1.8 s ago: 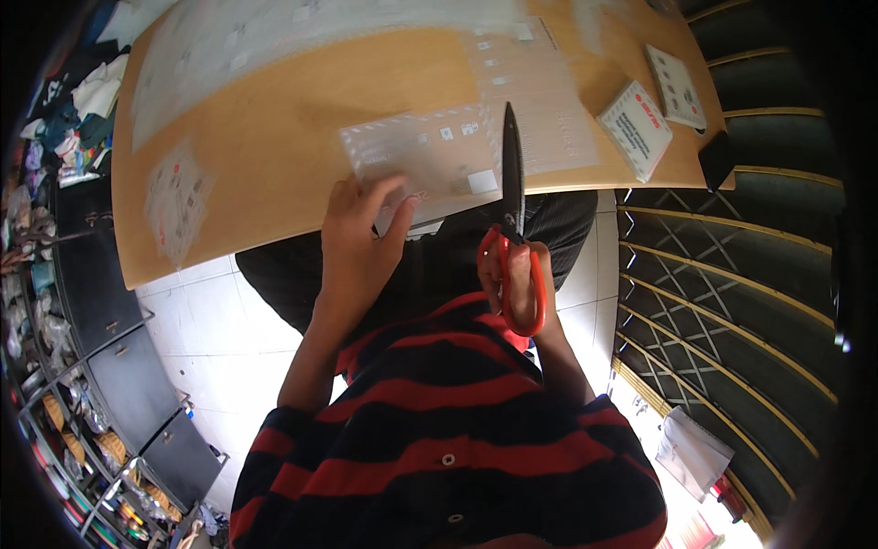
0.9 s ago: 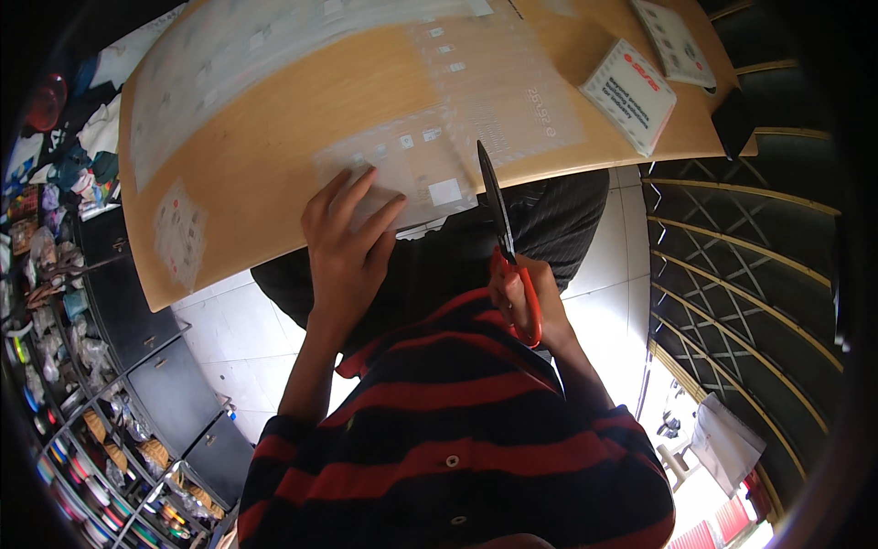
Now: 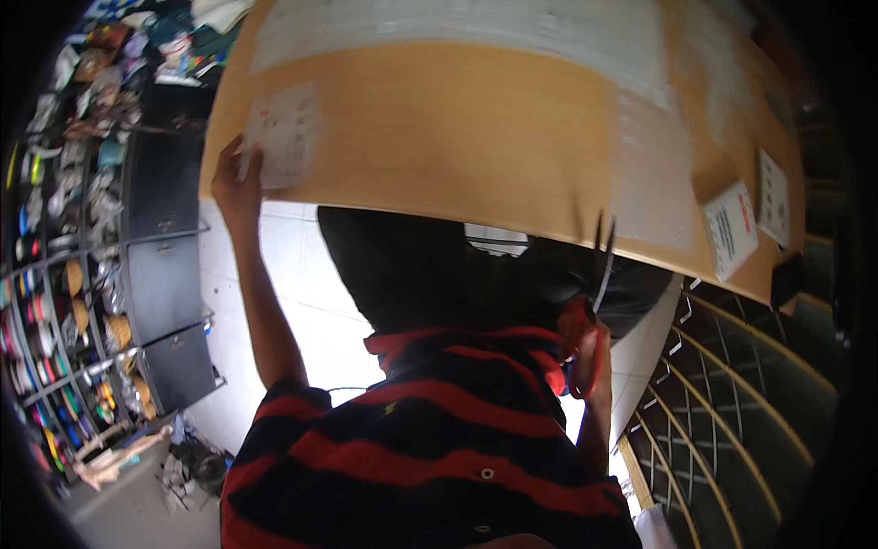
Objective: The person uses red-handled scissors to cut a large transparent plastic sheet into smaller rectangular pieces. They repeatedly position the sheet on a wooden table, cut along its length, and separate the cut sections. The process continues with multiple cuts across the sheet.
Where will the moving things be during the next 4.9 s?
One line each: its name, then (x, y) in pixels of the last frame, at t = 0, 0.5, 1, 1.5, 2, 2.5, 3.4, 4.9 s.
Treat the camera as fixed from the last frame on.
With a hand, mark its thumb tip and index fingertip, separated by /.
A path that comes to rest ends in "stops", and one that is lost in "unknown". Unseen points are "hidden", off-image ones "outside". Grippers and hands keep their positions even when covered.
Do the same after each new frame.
red-handled scissors: (594, 313) (615, 327) (604, 341) (592, 335) (588, 335) (585, 332) (582, 335) (574, 323)
translucent plastic sheet with striped border: (653, 172) (653, 172) (568, 163) (551, 175) (545, 179) (541, 179) (541, 181) (536, 203)
left hand: (257, 153)/(238, 141) (604, 244)/(630, 197) (517, 239)/(547, 223) (500, 247)/(532, 235) (486, 264)/(503, 242) (585, 263)/(581, 288) (581, 268)/(580, 287) (548, 290)/(550, 309)
right hand: (590, 331)/(564, 330) (618, 349)/(588, 348) (599, 360)/(583, 361) (600, 350)/(571, 361) (595, 349)/(566, 366) (587, 341)/(566, 365) (580, 344)/(565, 355) (567, 330)/(553, 357)

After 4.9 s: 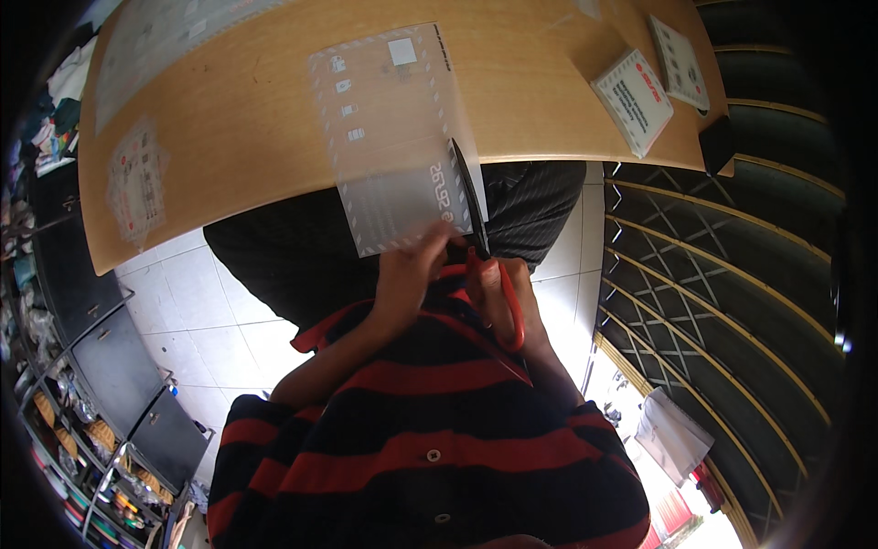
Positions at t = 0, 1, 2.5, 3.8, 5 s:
red-handled scissors: (483, 251) (475, 239) (460, 208) (461, 180) (420, 8)
translucent plastic sheet with striped border: (392, 140) (374, 149) (348, 151) (344, 160) (277, 6)
left hand: (440, 226)/(451, 245) (432, 237)/(441, 256) (408, 254)/(424, 281) (431, 285)/(438, 291) (356, 149)/(372, 176)
right hand: (476, 262)/(474, 293) (466, 250)/(472, 283) (466, 216)/(459, 254) (455, 182)/(454, 224) outside/(421, 72)

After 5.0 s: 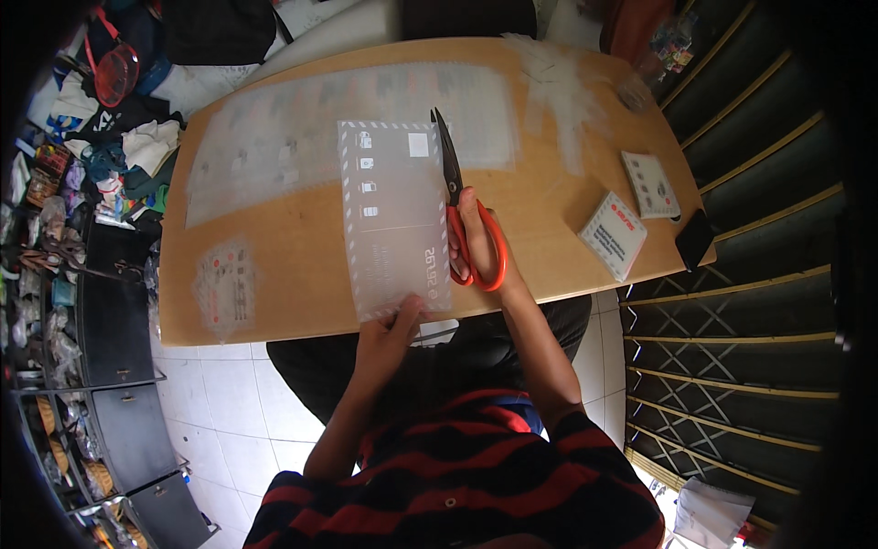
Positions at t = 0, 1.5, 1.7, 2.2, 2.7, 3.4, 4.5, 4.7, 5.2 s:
red-handled scissors: (457, 199) (552, 238) (551, 233) (555, 227) (507, 365) (481, 369) (481, 358) stops
translucent plastic sheet with striped border: (395, 220) (451, 222) (451, 222) (451, 222) (392, 285) (390, 287) (383, 286) (382, 286) (392, 291)
narrow translucent plastic offcut strip: hidden (545, 183) (571, 150) (575, 134) stops
left hand: (414, 299)/(424, 319) (514, 243)/(528, 208) (548, 194)/(553, 163) (470, 196)/(448, 155) (390, 332)/(403, 309) (422, 318)/(426, 308) (425, 318)/(427, 310) (426, 318)/(427, 311) (431, 328)/(433, 321)
right hand: (471, 187)/(459, 245) (562, 241)/(541, 285) (560, 236)/(542, 283) (570, 230)/(541, 274) (528, 384)/(513, 402) (484, 376)/(493, 404) (484, 360)/(502, 403) stops

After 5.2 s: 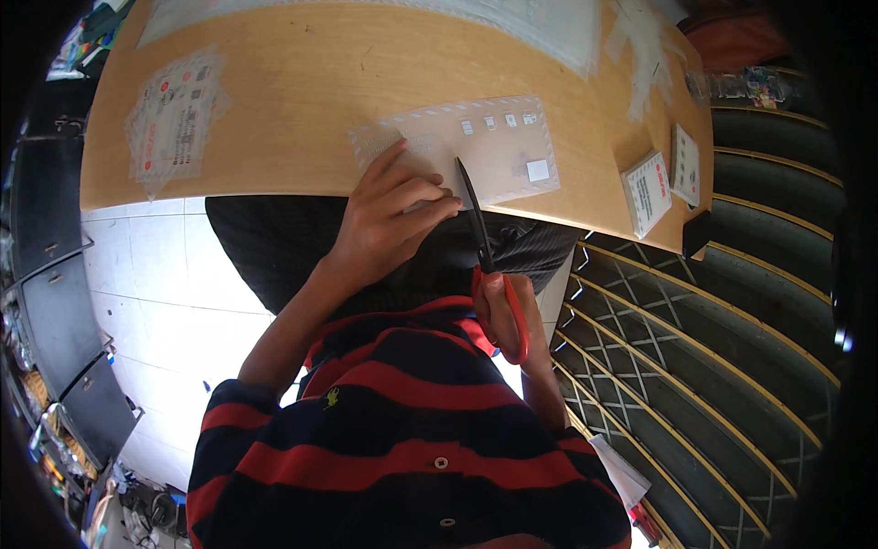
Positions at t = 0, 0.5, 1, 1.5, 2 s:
red-handled scissors: (487, 265) (484, 267) (479, 252) (464, 225) (558, 219)
translucent plastic sheet with striped border: (456, 155) (467, 172) (478, 182) (515, 181) (563, 170)
left hand: (446, 215)/(455, 207) (448, 229)/(460, 222) (443, 240)/(456, 235) (430, 237)/(442, 234) (489, 205)/(509, 182)
right hand: (497, 269)/(491, 318) (482, 276)/(488, 312) (490, 258)/(482, 308) (478, 222)/(470, 283) (591, 245)/(531, 277)

